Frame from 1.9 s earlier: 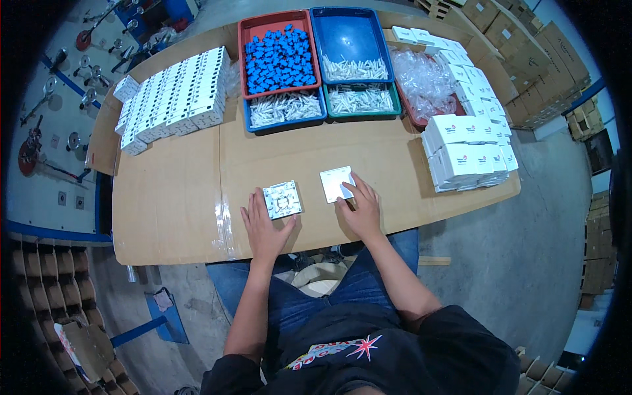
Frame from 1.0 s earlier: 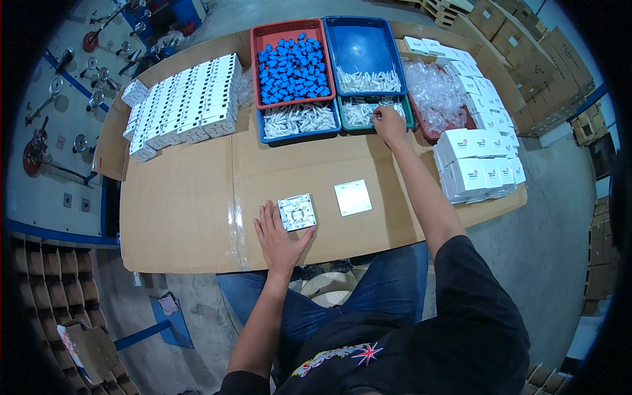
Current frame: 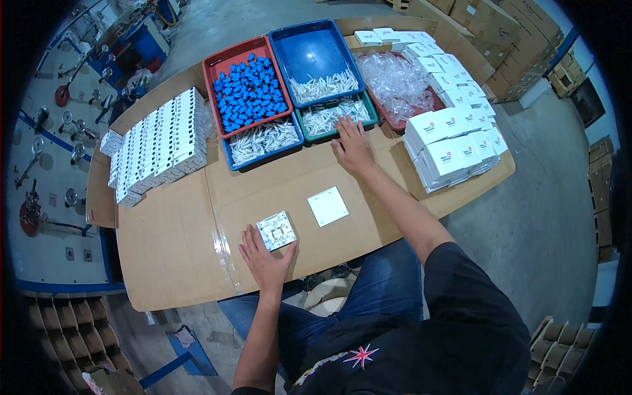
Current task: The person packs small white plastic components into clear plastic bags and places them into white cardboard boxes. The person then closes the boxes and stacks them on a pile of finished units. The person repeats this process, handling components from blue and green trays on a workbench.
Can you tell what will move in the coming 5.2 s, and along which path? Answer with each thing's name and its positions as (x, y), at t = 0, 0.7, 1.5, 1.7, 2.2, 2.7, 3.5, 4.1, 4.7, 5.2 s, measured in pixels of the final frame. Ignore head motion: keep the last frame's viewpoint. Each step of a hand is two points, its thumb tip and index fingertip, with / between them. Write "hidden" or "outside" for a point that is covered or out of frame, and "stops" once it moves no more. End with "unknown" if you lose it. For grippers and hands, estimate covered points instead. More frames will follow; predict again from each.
small clear plastic bag: hidden hidden hidden hidden hidden hidden hidden (395, 56) (400, 45) (316, 181)
left hand: (294, 245)/(254, 227) (290, 246)/(252, 229) (292, 256)/(254, 235) (294, 259)/(255, 238) (292, 253)/(255, 233) (293, 245)/(256, 226) (293, 246)/(258, 228) (296, 252)/(255, 231) (290, 251)/(253, 232) (302, 193)/(307, 188)
right hand: (335, 141)/(337, 123) (335, 142)/(339, 117) (339, 147)/(340, 124) (341, 149)/(339, 126) (340, 147)/(342, 121) (339, 143)/(339, 124) (338, 144)/(339, 124) (392, 55)/(397, 58) (408, 38)/(404, 43) (334, 191)/(325, 176)

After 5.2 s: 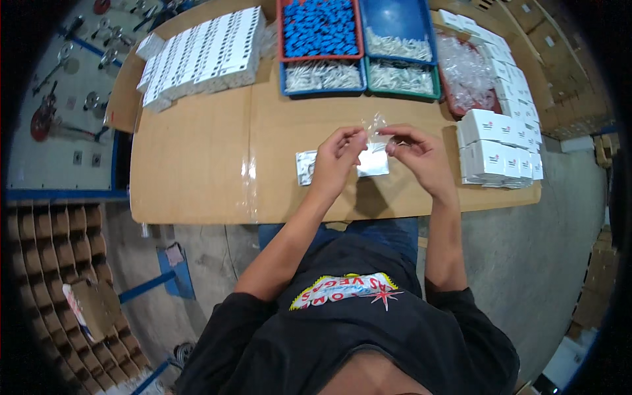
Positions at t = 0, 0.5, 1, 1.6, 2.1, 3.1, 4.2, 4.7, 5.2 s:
small clear plastic bag: (374, 130) (342, 143) (330, 151) (334, 152) (337, 161) (338, 159) (332, 153) (325, 156) (324, 157)
left hand: (357, 137)/(361, 135) (332, 139)/(335, 141) (316, 141)/(320, 144) (307, 144)/(312, 139) (340, 164)/(335, 148) (337, 163)/(334, 159) (338, 159)/(344, 155) (320, 156)/(331, 152) (307, 152)/(324, 146)
right hand: (391, 146)/(386, 129) (362, 155)/(361, 144) (346, 165)/(341, 166) (348, 170)/(345, 169) (346, 176)/(349, 174) (347, 171)/(350, 167) (355, 162)/(356, 154) (340, 165)/(345, 158) (340, 165)/(335, 158)

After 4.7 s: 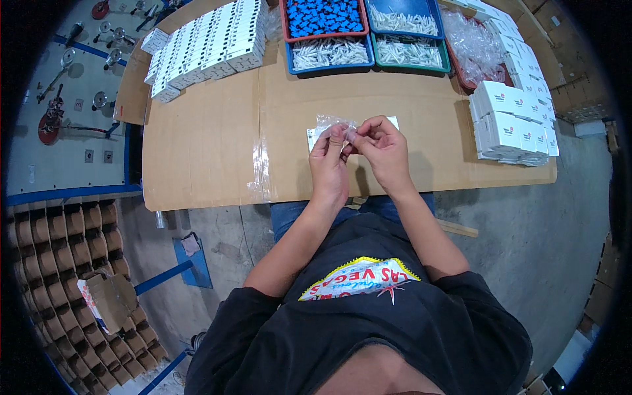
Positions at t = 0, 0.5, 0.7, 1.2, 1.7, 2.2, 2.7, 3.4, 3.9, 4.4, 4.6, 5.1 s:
small clear plastic bag: (337, 128) (336, 129) (338, 131) (343, 134) (345, 135) (337, 132) (347, 144) (343, 142) (354, 149) (362, 153) (363, 151) (355, 148)
left hand: (332, 129)/(343, 125) (319, 124)/(335, 119) (321, 125)/(337, 122) (328, 125)/(345, 126) (324, 125)/(345, 124) (319, 123)/(328, 112) (352, 156)/(352, 126) (353, 149)/(344, 119) (367, 164)/(355, 124) (373, 168)/(367, 131) (372, 166)/(365, 130) (364, 159)/(355, 125)
right hand: (353, 137)/(358, 130) (353, 137)/(347, 131) (354, 140)/(345, 135) (361, 141)/(353, 136) (358, 139)/(350, 138) (355, 137)/(347, 139) (354, 140)/(355, 139) (366, 131)/(361, 122) (365, 133)/(349, 135) (368, 134)/(353, 127) (369, 132)/(352, 128) (365, 132)/(352, 136)

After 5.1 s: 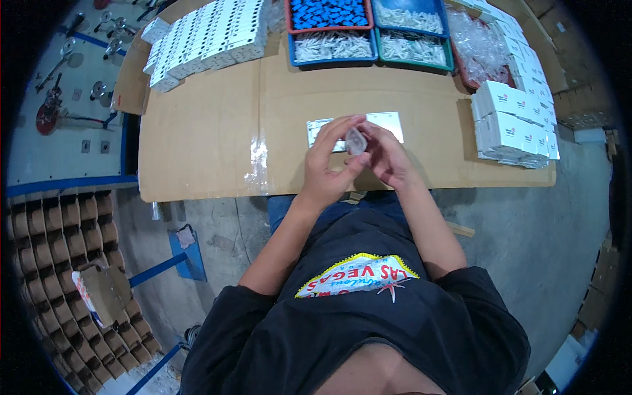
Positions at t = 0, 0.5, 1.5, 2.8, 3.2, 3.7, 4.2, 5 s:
small clear plastic bag: (355, 141) (300, 139) (300, 139) (309, 147) (309, 148) (310, 148) (311, 149) (309, 139)
small white plastic component: hidden hidden (425, 44) (309, 142) hidden hidden hidden (310, 138)
left hand: (365, 152)/(357, 118) (307, 140)/(298, 126) (310, 140)/(301, 126) (321, 148)/(313, 125) (322, 148)/(314, 126) (322, 148)/(313, 126) (323, 150)/(317, 127) (316, 141)/(306, 123)
right hand: (366, 126)/(352, 130) (401, 79)/(402, 77) (423, 43)/(423, 42) (313, 139)/(312, 133) (314, 138)/(312, 134) (313, 139)/(312, 133) (311, 140)/(311, 138) (318, 124)/(315, 125)

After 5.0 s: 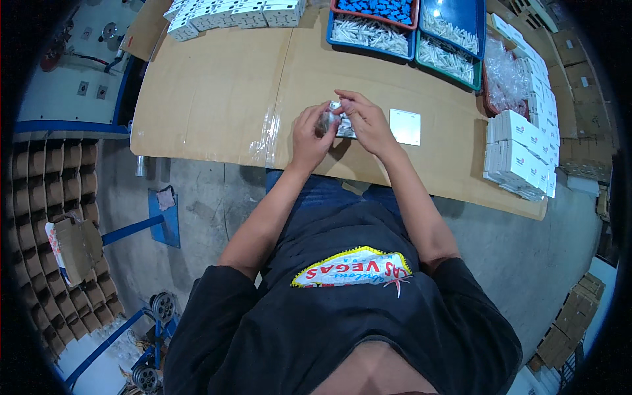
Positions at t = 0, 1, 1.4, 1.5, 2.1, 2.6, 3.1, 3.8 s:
small white plastic component: hidden (401, 52) (341, 114) (339, 119) (336, 120) hidden hidden hidden
right hand: (344, 106)/(338, 106) (396, 51)/(397, 48) (349, 115)/(349, 109) (346, 116)/(346, 111) (342, 115)/(339, 116) (337, 119)/(335, 119) (336, 120)/(332, 119) (341, 114)/(336, 113)

